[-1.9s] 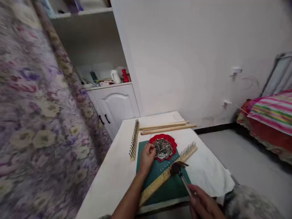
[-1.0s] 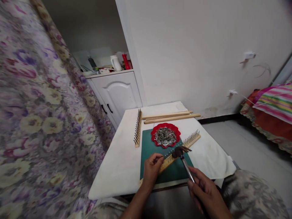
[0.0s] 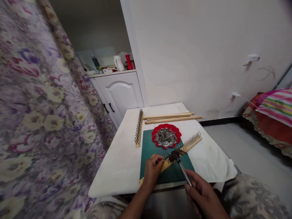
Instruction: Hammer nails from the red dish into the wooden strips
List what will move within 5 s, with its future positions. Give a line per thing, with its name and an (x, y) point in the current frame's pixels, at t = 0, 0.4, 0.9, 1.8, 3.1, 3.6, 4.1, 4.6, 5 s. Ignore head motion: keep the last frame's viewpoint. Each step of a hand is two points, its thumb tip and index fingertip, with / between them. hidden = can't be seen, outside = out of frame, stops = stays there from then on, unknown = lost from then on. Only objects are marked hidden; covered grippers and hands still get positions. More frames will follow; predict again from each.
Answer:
claw hammer: (184, 172) (173, 169) (172, 169) (185, 168) (190, 166) (190, 168) (188, 167) (183, 169) (186, 170)
steel nail: hidden hidden hidden hidden hidden hidden (160, 147) (178, 184) (176, 181)
left hand: (163, 160)/(165, 162) (163, 161)/(164, 164) (163, 161)/(163, 166) (161, 163)/(163, 161) (160, 141)/(162, 143) (160, 140)/(161, 143) (160, 149)/(162, 152) (178, 188)/(176, 186) (178, 185)/(177, 184)
right hand: (184, 182)/(180, 173) (174, 178)/(170, 170) (173, 178)/(169, 170) (186, 177)/(183, 169) (194, 178)/(187, 170) (194, 181)/(187, 172) (188, 176)/(186, 167) (180, 180)/(181, 168) (182, 182)/(184, 170)

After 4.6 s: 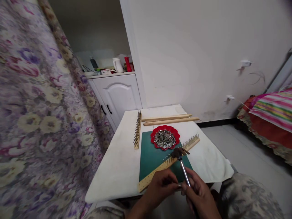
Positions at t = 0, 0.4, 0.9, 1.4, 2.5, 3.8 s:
claw hammer: (184, 170) (186, 171) (188, 171) (190, 172) (177, 174) (187, 170)
steel nail: (179, 185) (177, 182) (165, 163) (165, 162) (164, 166) (164, 165)
left hand: (180, 188)/(177, 187) (179, 186)/(178, 185) (164, 164)/(165, 167) (165, 164)/(166, 167) (165, 165)/(165, 171) (161, 170)/(161, 169)
right hand: (182, 180)/(182, 169) (183, 182)/(184, 171) (187, 181)/(187, 170) (188, 181)/(187, 171) (179, 182)/(174, 173) (189, 180)/(184, 172)

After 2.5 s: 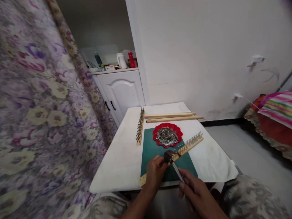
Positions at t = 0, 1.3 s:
claw hammer: (177, 172) (188, 168)
right hand: (179, 180)/(174, 171) (189, 178)/(185, 170)

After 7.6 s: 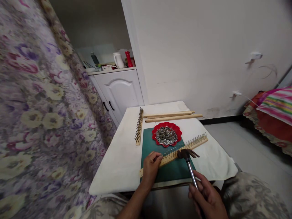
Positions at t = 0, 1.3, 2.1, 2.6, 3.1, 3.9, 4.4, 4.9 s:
claw hammer: (191, 171) (172, 165) (171, 166) (180, 164) (183, 165) (193, 163) (196, 164) (195, 164)
left hand: (162, 156)/(163, 159) (161, 157)/(162, 162) (161, 158)/(162, 162) (162, 158)/(163, 158) (162, 157)/(163, 158) (163, 141)/(162, 142) (162, 140)/(162, 142) (161, 138)/(161, 137)
right hand: (191, 183)/(190, 173) (173, 171)/(169, 164) (173, 172)/(168, 164) (182, 173)/(178, 165) (186, 175)/(182, 168) (198, 173)/(190, 166) (203, 174)/(192, 167) (199, 175)/(192, 167)

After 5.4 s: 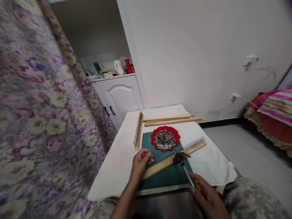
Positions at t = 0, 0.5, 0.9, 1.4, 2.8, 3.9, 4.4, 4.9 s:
claw hammer: (187, 173) (186, 174) (185, 175) (171, 172) (186, 171) (191, 168) (192, 168) (190, 170)
steel nail: (151, 155) (162, 162) (162, 163) (162, 164) (161, 164) hidden hidden hidden
left hand: (152, 153)/(151, 155) (161, 164)/(161, 165) (161, 164)/(162, 165) (161, 165)/(162, 168) (153, 156)/(155, 157) (167, 146)/(167, 147) (164, 140)/(165, 141) (157, 137)/(156, 140)
right hand: (190, 183)/(186, 175) (190, 185)/(186, 177) (188, 186)/(184, 177) (173, 181)/(169, 173) (189, 181)/(185, 173) (196, 178)/(189, 171) (197, 179)/(189, 171) (194, 181)/(188, 173)

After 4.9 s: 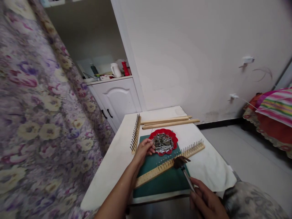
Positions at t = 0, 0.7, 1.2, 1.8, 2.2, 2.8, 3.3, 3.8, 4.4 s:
claw hammer: (187, 177) (177, 180) (181, 183) (183, 182) (183, 181) (182, 182) (162, 177) stops
steel nail: (154, 144) (172, 199) (168, 199) (153, 170) (156, 168) stops
left hand: (154, 142)/(153, 144) (172, 203)/(172, 204) (173, 207)/(172, 204) (154, 172)/(155, 174) (155, 168)/(156, 171) (155, 168)/(156, 171) (155, 169)/(154, 175) (155, 169)/(154, 176) (156, 170)/(157, 172)
right hand: (191, 190)/(185, 179) (174, 196)/(177, 179) (175, 201)/(180, 183) (178, 195)/(182, 181) (179, 196)/(182, 183) (178, 196)/(181, 182) (163, 186)/(160, 176) stops

